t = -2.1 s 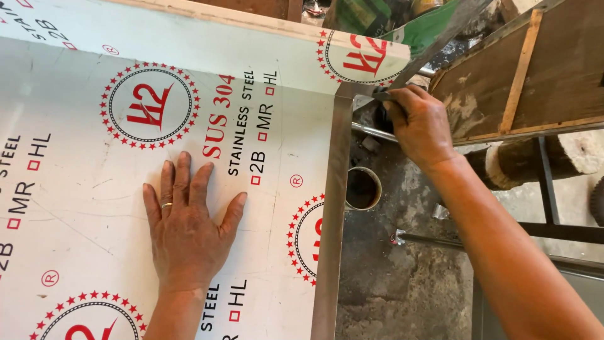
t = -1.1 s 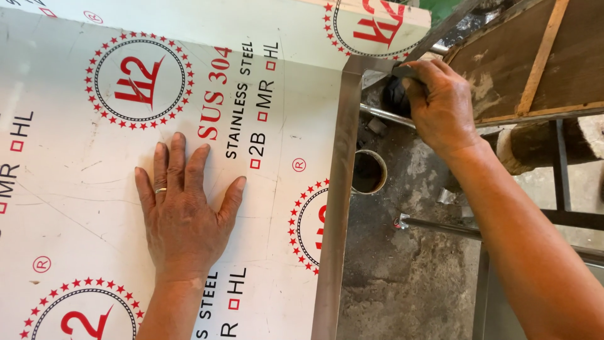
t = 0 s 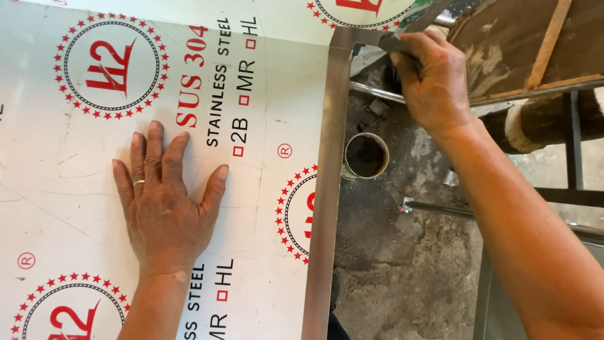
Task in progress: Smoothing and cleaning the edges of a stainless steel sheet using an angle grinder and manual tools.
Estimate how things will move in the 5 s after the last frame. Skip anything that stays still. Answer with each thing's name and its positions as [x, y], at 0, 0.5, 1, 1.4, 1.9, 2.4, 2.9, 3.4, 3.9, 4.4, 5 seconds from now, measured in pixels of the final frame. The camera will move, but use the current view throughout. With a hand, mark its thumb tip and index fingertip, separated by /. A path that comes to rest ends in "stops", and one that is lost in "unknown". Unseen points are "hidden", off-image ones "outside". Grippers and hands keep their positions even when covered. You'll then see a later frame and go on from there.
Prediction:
folded piece of sandpaper: [394, 44] [384, 48] [391, 47] [379, 49] [384, 50] [381, 108] [358, 99] [356, 44] [383, 51] [381, 27] [379, 32]
left hand: [227, 169]/[184, 135] [229, 170]/[186, 136] [231, 169]/[187, 136] [232, 168]/[188, 136] [232, 168]/[189, 134] [219, 176]/[176, 140] [218, 167]/[177, 115] [220, 178]/[197, 111] [213, 178]/[192, 111] [205, 177]/[184, 109] [201, 176]/[180, 108]
right hand: [397, 54]/[398, 43] [378, 57]/[385, 56] [388, 55]/[389, 52] [379, 57]/[382, 54] [383, 58]/[385, 58] [398, 88]/[389, 81] [377, 100]/[367, 87] [376, 50]/[366, 32] [358, 44]/[357, 48] [329, 25]/[375, 46] [341, 34]/[376, 51]

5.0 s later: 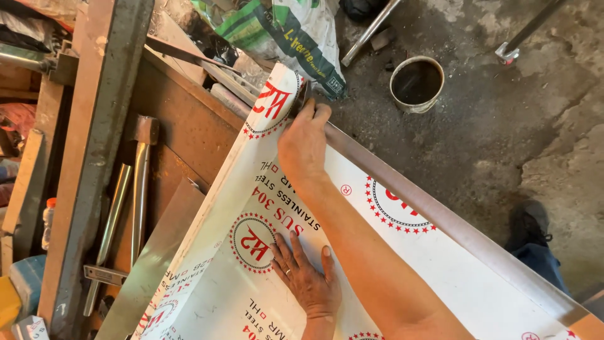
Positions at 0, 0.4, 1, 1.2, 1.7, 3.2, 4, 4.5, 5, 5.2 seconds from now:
folded piece of sandpaper: [303, 97] [303, 95] [301, 94] [302, 93] [295, 112] [299, 93] [301, 92] [301, 94] [297, 120] [296, 109]
right hand: [293, 126]/[314, 101] [292, 125]/[311, 101] [292, 122]/[308, 101] [295, 117]/[309, 97] [283, 138]/[301, 115] [288, 124]/[305, 102] [291, 115]/[304, 101] [291, 115]/[309, 93] [285, 141]/[297, 126] [276, 133]/[293, 121]

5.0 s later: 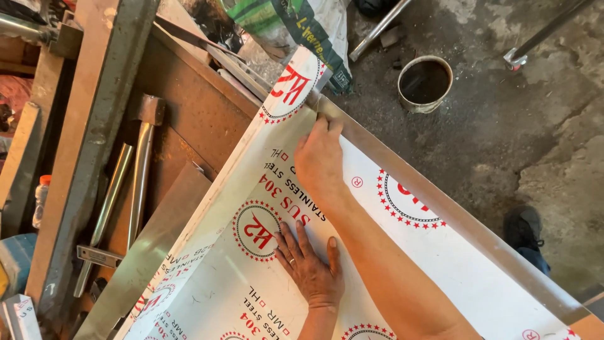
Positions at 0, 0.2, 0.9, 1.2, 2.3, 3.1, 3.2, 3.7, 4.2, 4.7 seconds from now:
folded piece of sandpaper: [321, 115] [320, 104] [317, 104] [317, 99] [334, 73] [368, 45] [374, 50] [366, 61] [365, 67] [371, 97]
right hand: [306, 136]/[320, 121] [298, 126]/[316, 116] [297, 129]/[313, 117] [296, 126]/[312, 114] [317, 102]/[340, 79] [353, 87]/[355, 74] [356, 96]/[360, 75] [343, 104]/[344, 96] [350, 103]/[349, 96] [363, 116]/[361, 113]

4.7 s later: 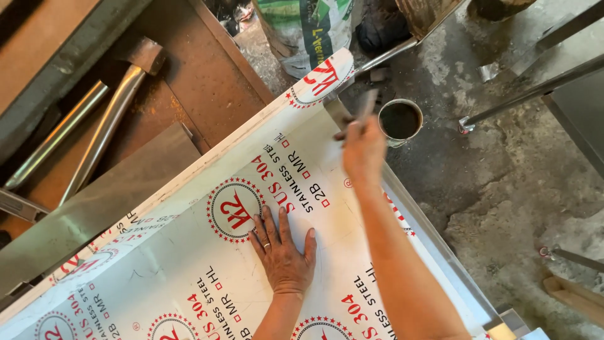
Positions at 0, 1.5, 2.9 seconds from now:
folded piece of sandpaper: [365, 106] [338, 104] [370, 238]
left hand: [310, 231]/[279, 209] [313, 231]/[282, 209] outside
right hand: [355, 121]/[353, 119] [330, 108]/[327, 108] [370, 257]/[367, 247]

